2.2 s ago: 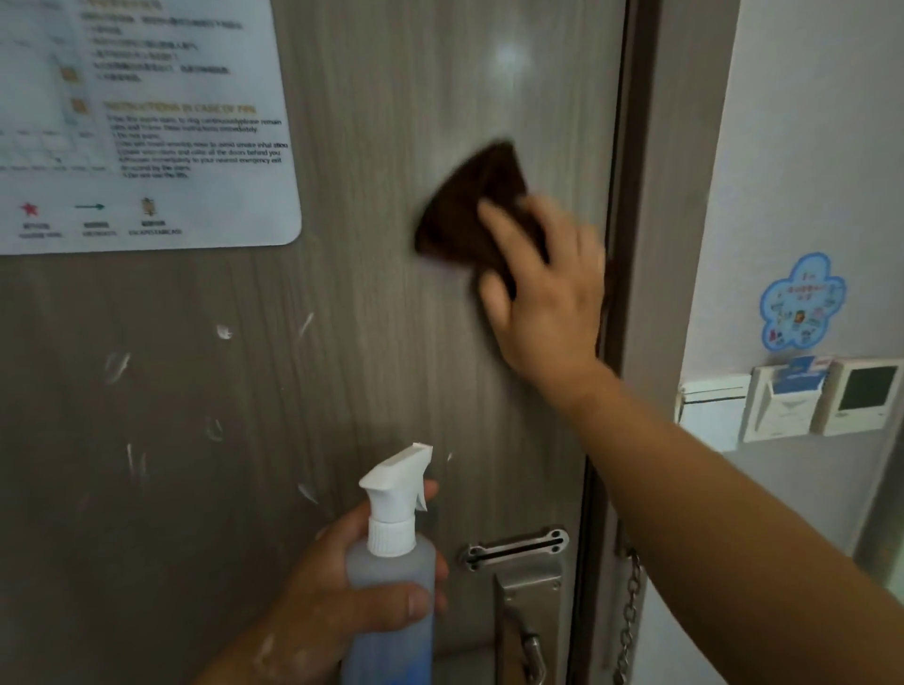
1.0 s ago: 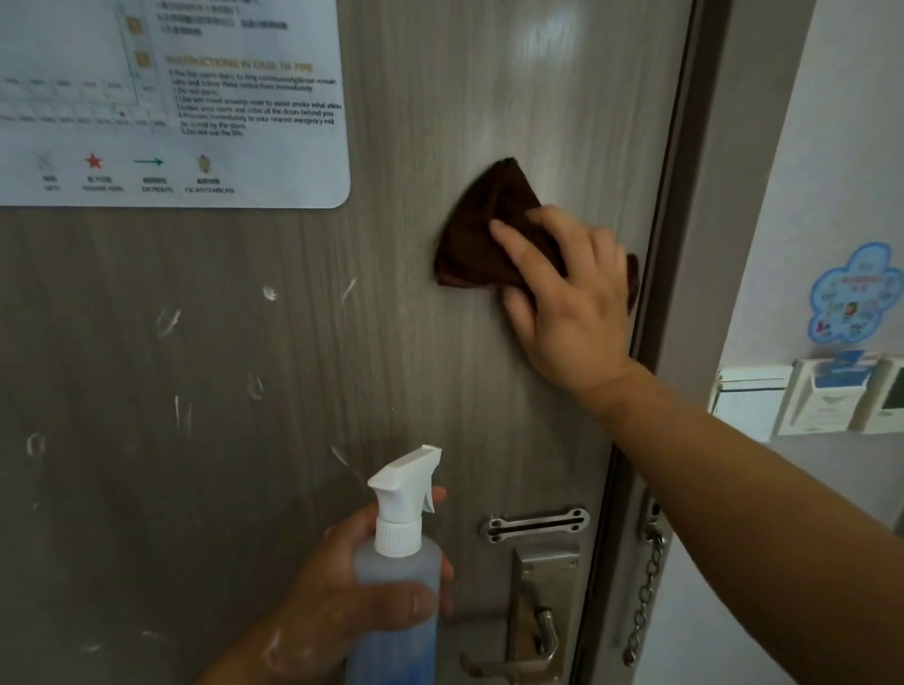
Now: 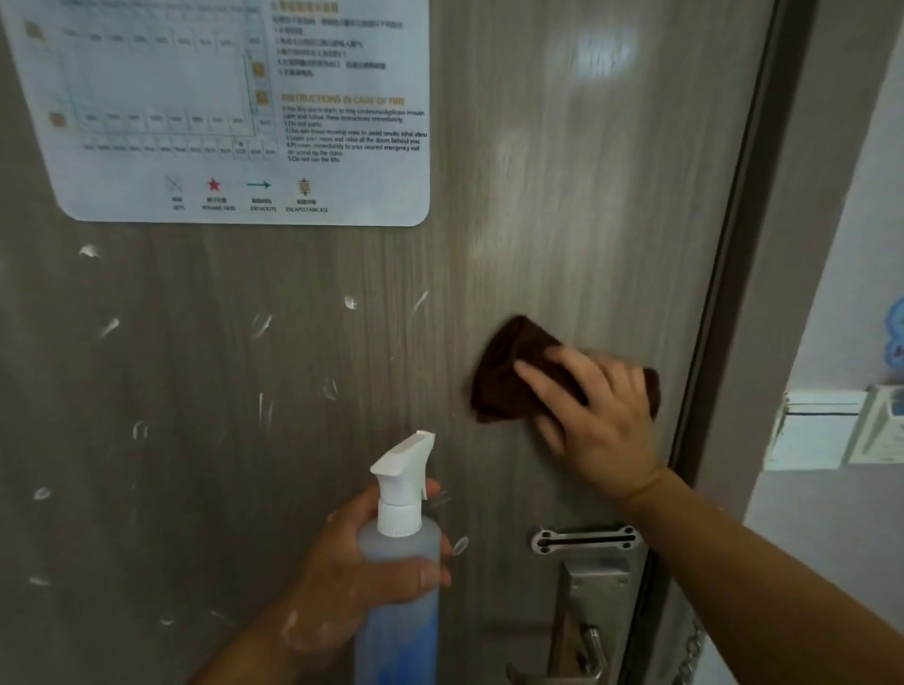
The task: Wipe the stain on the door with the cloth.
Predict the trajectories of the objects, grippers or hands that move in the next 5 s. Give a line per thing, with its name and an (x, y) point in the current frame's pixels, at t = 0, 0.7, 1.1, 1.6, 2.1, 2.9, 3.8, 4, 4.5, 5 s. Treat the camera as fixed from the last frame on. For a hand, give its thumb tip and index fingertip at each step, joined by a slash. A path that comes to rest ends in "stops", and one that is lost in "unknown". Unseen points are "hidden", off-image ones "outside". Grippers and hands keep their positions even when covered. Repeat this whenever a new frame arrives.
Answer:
dark brown cloth: (537, 373) (483, 422) (489, 376) (552, 155) (522, 279) (516, 184) (460, 432) (467, 268) (471, 349) (462, 442)
spray bottle of blue cleaner: (398, 571) (371, 585) (356, 572) (358, 521) (352, 500) (325, 493) (297, 520) (310, 501) (302, 495) (266, 498)
left hand: (452, 589)/(437, 488) (420, 614)/(418, 489) (403, 607)/(403, 479) (413, 522)/(409, 412) (406, 503)/(407, 395) (373, 501)/(379, 404) (345, 556)/(354, 418) (352, 548)/(362, 404) (351, 522)/(357, 394) (313, 507)/(326, 396)
right hand: (534, 396)/(523, 354) (479, 444)/(453, 408) (487, 411)/(474, 360) (546, 202)/(553, 135) (525, 306)/(514, 253) (516, 227)/(514, 160) (460, 455)/(432, 419) (470, 300)/(453, 247) (472, 369)/(445, 328) (464, 462)/(438, 426)

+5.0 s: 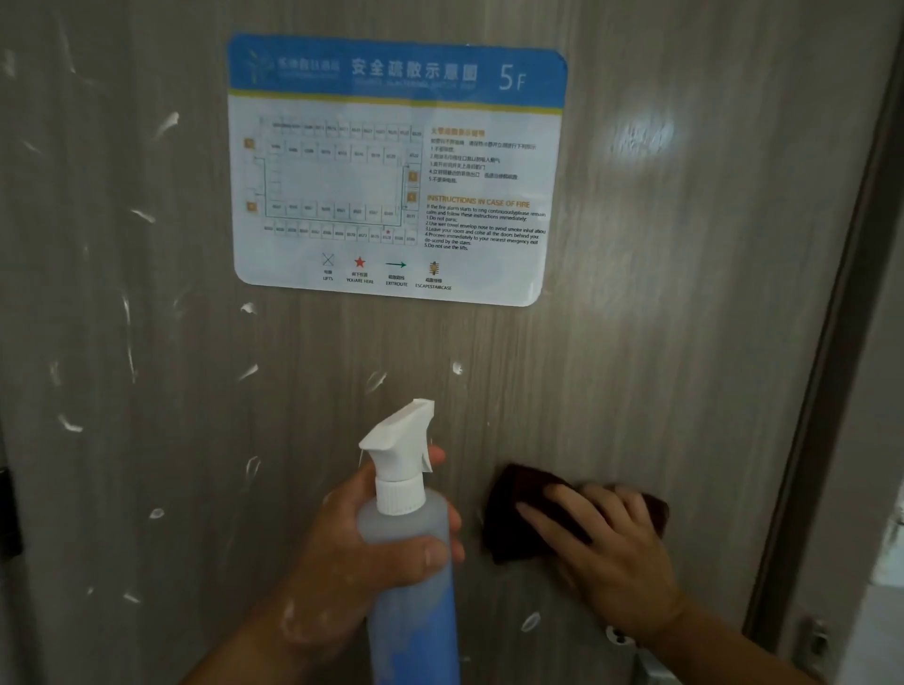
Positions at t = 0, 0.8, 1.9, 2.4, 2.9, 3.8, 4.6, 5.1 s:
dark brown cloth: (547, 511) (500, 403) (522, 412) (503, 353) (573, 356) (518, 531) (583, 321) (545, 430)
spray bottle of blue cleaner: (407, 552) (384, 559) (372, 554) (395, 540) (415, 604) (418, 649) (413, 629) (366, 609)
left hand: (463, 568)/(449, 458) (439, 560)/(429, 447) (423, 564)/(418, 450) (448, 544)/(438, 446) (464, 626)/(454, 520) (469, 675)/(454, 558) (461, 664)/(449, 534) (415, 615)/(411, 512)
right hand: (547, 533)/(524, 493) (496, 427)/(475, 382) (523, 435)/(495, 394) (509, 374)/(479, 338) (569, 380)/(560, 337) (525, 552)/(492, 523) (579, 345)/(567, 300) (543, 450)/(521, 407)

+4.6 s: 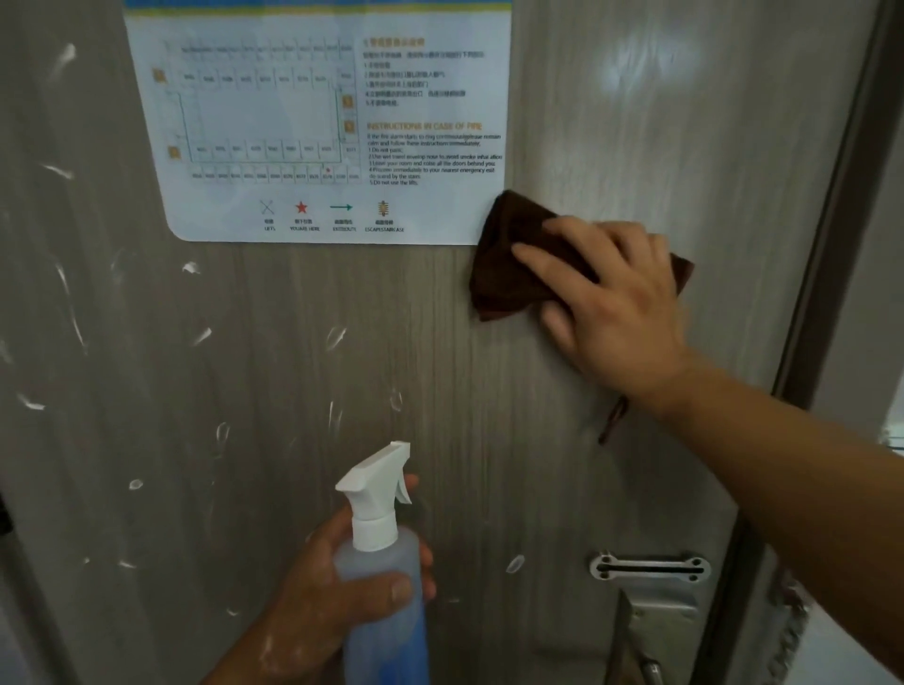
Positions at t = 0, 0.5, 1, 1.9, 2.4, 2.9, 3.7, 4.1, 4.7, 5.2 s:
dark brown cloth: (551, 257) (516, 376) (433, 524) (454, 320) (446, 370) (383, 452) (364, 303) (402, 481) (374, 438) (318, 479)
spray bottle of blue cleaner: (379, 579) (324, 564) (277, 587) (256, 554) (215, 538) (217, 561) (190, 556) (185, 569) (166, 608) (132, 621)
left hand: (422, 611)/(419, 486) (368, 567)/(374, 466) (316, 602)/(339, 478) (286, 553)/(313, 463) (243, 526)/(289, 417) (239, 565)/(289, 478) (218, 563)/(266, 477) (218, 573)/(265, 464) (204, 613)/(236, 510) (146, 648)/(213, 526)
right hand: (548, 284)/(532, 234) (516, 397)/(490, 354) (439, 544)/(411, 522) (460, 344)/(434, 300) (448, 395)/(422, 348) (384, 483)/(346, 446) (370, 327)/(338, 284) (419, 499)/(376, 478) (373, 457)/(347, 423) (328, 504)/(291, 473)

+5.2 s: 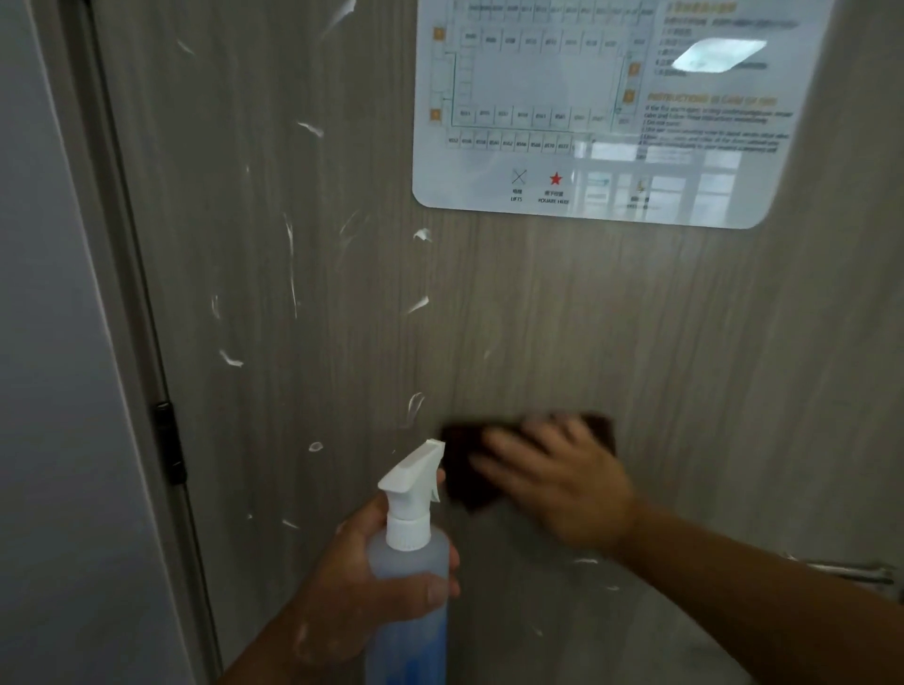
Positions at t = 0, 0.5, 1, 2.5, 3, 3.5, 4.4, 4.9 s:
dark brown cloth: (506, 456) (533, 309) (521, 301) (616, 288) (599, 287) (536, 277) (477, 288) (440, 304)
spray bottle of blue cleaner: (408, 579) (387, 571) (417, 553) (421, 472) (367, 465) (306, 458) (300, 384) (265, 411)
left hand: (464, 608)/(439, 494) (440, 605)/(431, 478) (475, 589)/(449, 455) (462, 536)/(454, 389) unknown
right hand: (514, 482)/(481, 449) (534, 340)/(514, 294) (523, 320)/(501, 276) (615, 318)/(611, 257) (586, 291)/(604, 258) (514, 276)/(536, 241) (455, 289)/(467, 258) (418, 310)/(415, 278)

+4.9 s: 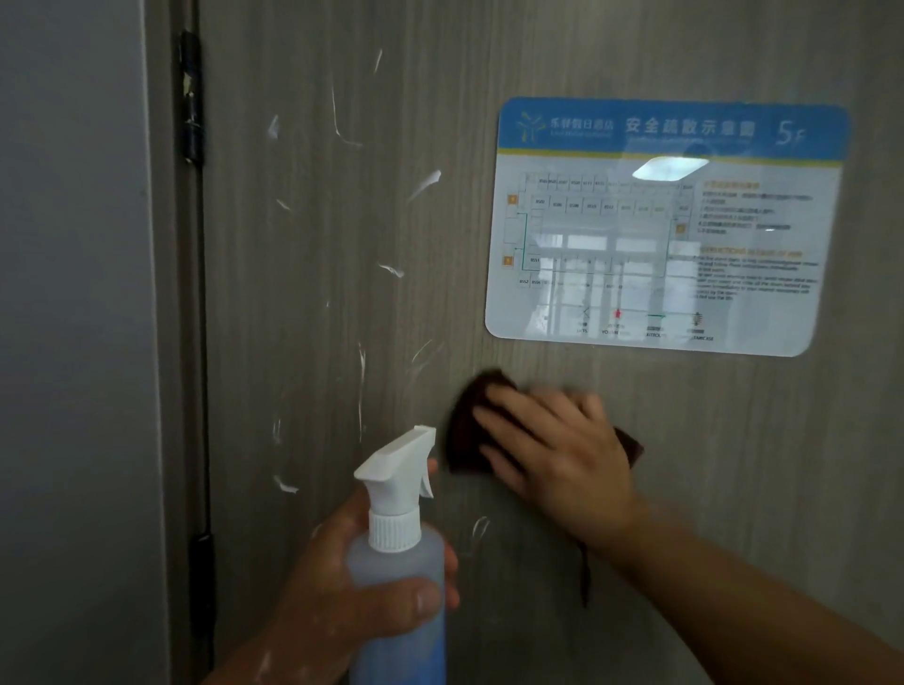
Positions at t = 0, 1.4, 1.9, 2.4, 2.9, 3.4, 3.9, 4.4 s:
dark brown cloth: (511, 428) (484, 503) (511, 434) (515, 444) (447, 477) (444, 510) (445, 414) (415, 358)
spray bottle of blue cleaner: (397, 580) (353, 540) (383, 503) (353, 501) (312, 527) (282, 539) (251, 537) (235, 546)
left hand: (458, 630)/(447, 474) (411, 558)/(398, 450) (426, 501)/(421, 418) (394, 497)/(393, 418) (362, 568)/(373, 437) (332, 602)/(363, 454) (300, 575)/(325, 452) (274, 592)/(306, 462)
right hand: (489, 434)/(484, 402) (456, 517)/(444, 488) (488, 445)/(483, 413) (488, 451)/(483, 417) (421, 492)/(406, 461) (421, 523)/(403, 497) (427, 422)/(422, 388) (391, 360)/(390, 329)

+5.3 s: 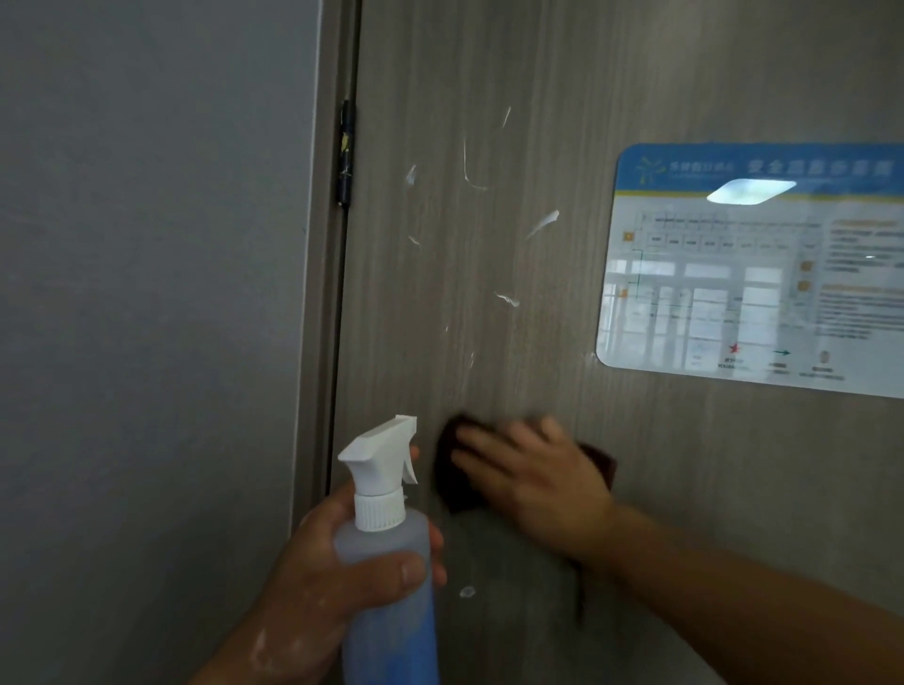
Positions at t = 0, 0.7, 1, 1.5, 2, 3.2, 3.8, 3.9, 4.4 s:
dark brown cloth: (501, 466) (476, 345) (479, 465) (442, 460) (425, 466) (500, 407) (440, 527) (449, 429) (495, 525)
spray bottle of blue cleaner: (384, 566) (371, 535) (356, 557) (316, 581) (308, 609) (325, 632) (295, 663) (295, 666) (345, 605)
left hand: (438, 616)/(436, 464) (391, 653)/(416, 484) (386, 653)/(411, 475) (348, 679)/(365, 513) (359, 638)/(356, 507) (374, 652)/(364, 539) outside/(342, 555) outside/(343, 563) (389, 684)/(388, 514)
right hand: (480, 471)/(460, 445) (453, 337)/(451, 311) (451, 473)/(443, 441) (412, 473)/(407, 441) (395, 476)/(383, 452) (476, 402)/(476, 379) (425, 543)/(408, 528) (425, 435)/(412, 412) (474, 530)/(458, 511)

